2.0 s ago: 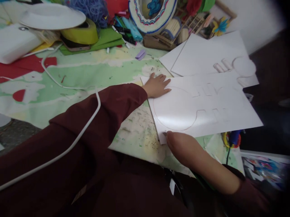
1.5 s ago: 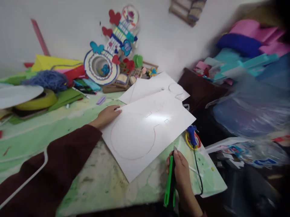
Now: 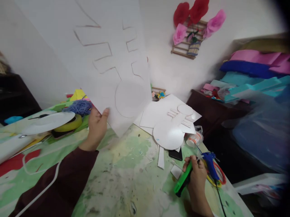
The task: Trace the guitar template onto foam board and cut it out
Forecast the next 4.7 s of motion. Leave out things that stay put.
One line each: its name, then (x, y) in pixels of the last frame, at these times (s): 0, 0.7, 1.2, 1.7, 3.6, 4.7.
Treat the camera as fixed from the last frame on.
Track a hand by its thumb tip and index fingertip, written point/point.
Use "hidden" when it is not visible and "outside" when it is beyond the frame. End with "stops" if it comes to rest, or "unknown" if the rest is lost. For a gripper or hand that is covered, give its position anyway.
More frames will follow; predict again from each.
white foam board with traced guitar outline: (106, 51) (176, 130) (164, 150) (161, 152) (147, 126) (139, 94)
green and black utility knife: (186, 176) (173, 175) (192, 189) (192, 192) hidden (178, 174)
left hand: (109, 109)/(107, 102) (149, 162)/(157, 151) (132, 133)/(130, 130) (134, 140)/(139, 135) (129, 130)/(130, 128) (129, 124)/(127, 117)
right hand: (191, 155)/(189, 159) (174, 149)/(177, 146) (190, 160)/(190, 151) (190, 153)/(189, 150) unknown

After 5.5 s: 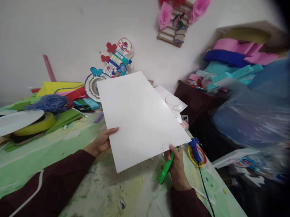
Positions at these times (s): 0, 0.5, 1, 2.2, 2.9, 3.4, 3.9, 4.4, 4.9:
white foam board with traced guitar outline: (138, 118) (146, 91) (142, 135) (151, 129) (154, 130) (151, 137) (128, 121) (104, 146) (104, 146)
green and black utility knife: (168, 165) (163, 159) (178, 156) (181, 156) (183, 153) (173, 128) (165, 107) (156, 122) (148, 154)
left hand: (121, 130)/(123, 126) (109, 134)/(113, 122) (118, 166)/(122, 153) (85, 135)/(83, 126) (79, 131)/(81, 132) (97, 145)/(109, 151) (108, 147)/(107, 147) (124, 184)/(121, 188) (131, 142)/(131, 131)
right hand: (170, 144)/(171, 144) (169, 144)/(170, 144) (188, 144)/(188, 144) (194, 142)/(194, 140) (193, 139)/(193, 137) (171, 98)/(169, 100) (164, 94)/(165, 93) (154, 124)/(154, 119) (146, 156)/(149, 156)

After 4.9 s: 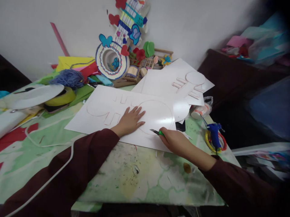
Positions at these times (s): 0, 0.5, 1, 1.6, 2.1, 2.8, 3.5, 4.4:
white foam board with traced guitar outline: (123, 113) (123, 113) (123, 113) (123, 113) (123, 113) (123, 113) (122, 122) (140, 109)
green and black utility knife: (162, 134) (155, 152) (143, 148) (140, 147) (142, 147) (153, 148) (180, 134) (142, 142)
left hand: (144, 120)/(145, 110) (134, 134)/(140, 122) (143, 130)/(143, 117) (142, 130)/(143, 118) unknown
right hand: (160, 135)/(162, 136) (158, 153)/(153, 151) (148, 150)/(147, 150) (149, 149)/(145, 149) (150, 149)/(145, 148) (159, 151)/(158, 150) (171, 122)/(179, 121) (143, 144)/(144, 145)

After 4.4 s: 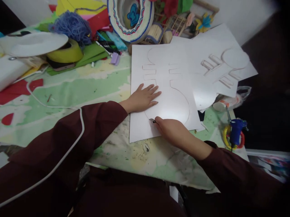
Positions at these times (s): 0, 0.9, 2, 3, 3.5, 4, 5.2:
white foam board with traced guitar outline: (161, 87) (161, 87) (161, 87) (161, 86) (172, 96) (177, 93) (177, 95)
green and black utility knife: (156, 123) (150, 121) (185, 151) (205, 131) (198, 162) (161, 148) (164, 149)
left hand: (157, 102)/(161, 93) (157, 103)/(162, 93) (157, 104)/(162, 93) (140, 88)/(136, 76) (152, 82)/(157, 73) (151, 87)/(151, 77) (156, 95)/(153, 80)
right hand: (157, 125)/(158, 126) (160, 129)/(155, 127) (163, 133)/(159, 132) (193, 113)/(198, 117) (179, 140)/(183, 142) (140, 123)/(142, 128) (143, 132)/(143, 132)

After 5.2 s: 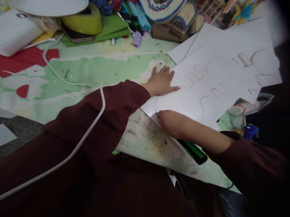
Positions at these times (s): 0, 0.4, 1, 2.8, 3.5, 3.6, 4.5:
white foam board with traced guitar outline: (197, 92) (197, 92) (197, 92) (197, 92) (197, 92) (197, 92) (208, 96)
green and black utility knife: (186, 145) (186, 149) (209, 166) (180, 133) (196, 171) (197, 173) (214, 155)
left hand: (178, 89)/(176, 72) (178, 88)/(176, 72) (179, 85)/(176, 71) (176, 92)/(178, 81) (176, 93)/(179, 81) (176, 92)/(179, 80) (158, 63)/(156, 53)
right hand: (164, 125)/(161, 125) (165, 130)/(161, 128) (185, 130)/(189, 140) (161, 118)/(157, 117) (173, 141)/(167, 140) (173, 142)/(171, 145) (214, 132)/(209, 138)

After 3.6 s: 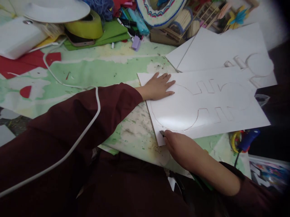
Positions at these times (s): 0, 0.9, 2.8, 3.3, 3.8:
white foam board with traced guitar outline: (203, 102) (213, 98) (279, 98) (249, 133) (237, 129)
green and black utility knife: (193, 172) (209, 154) (252, 150) (236, 176) (183, 121)
left hand: (173, 93)/(176, 82) (156, 65)/(153, 56) (182, 100)/(179, 84) (169, 95)/(173, 86) (165, 99)/(164, 93)
right hand: (170, 141)/(167, 144) (209, 131)/(204, 138) (288, 137)/(271, 136) (227, 149)/(222, 159) (172, 95)/(170, 101)

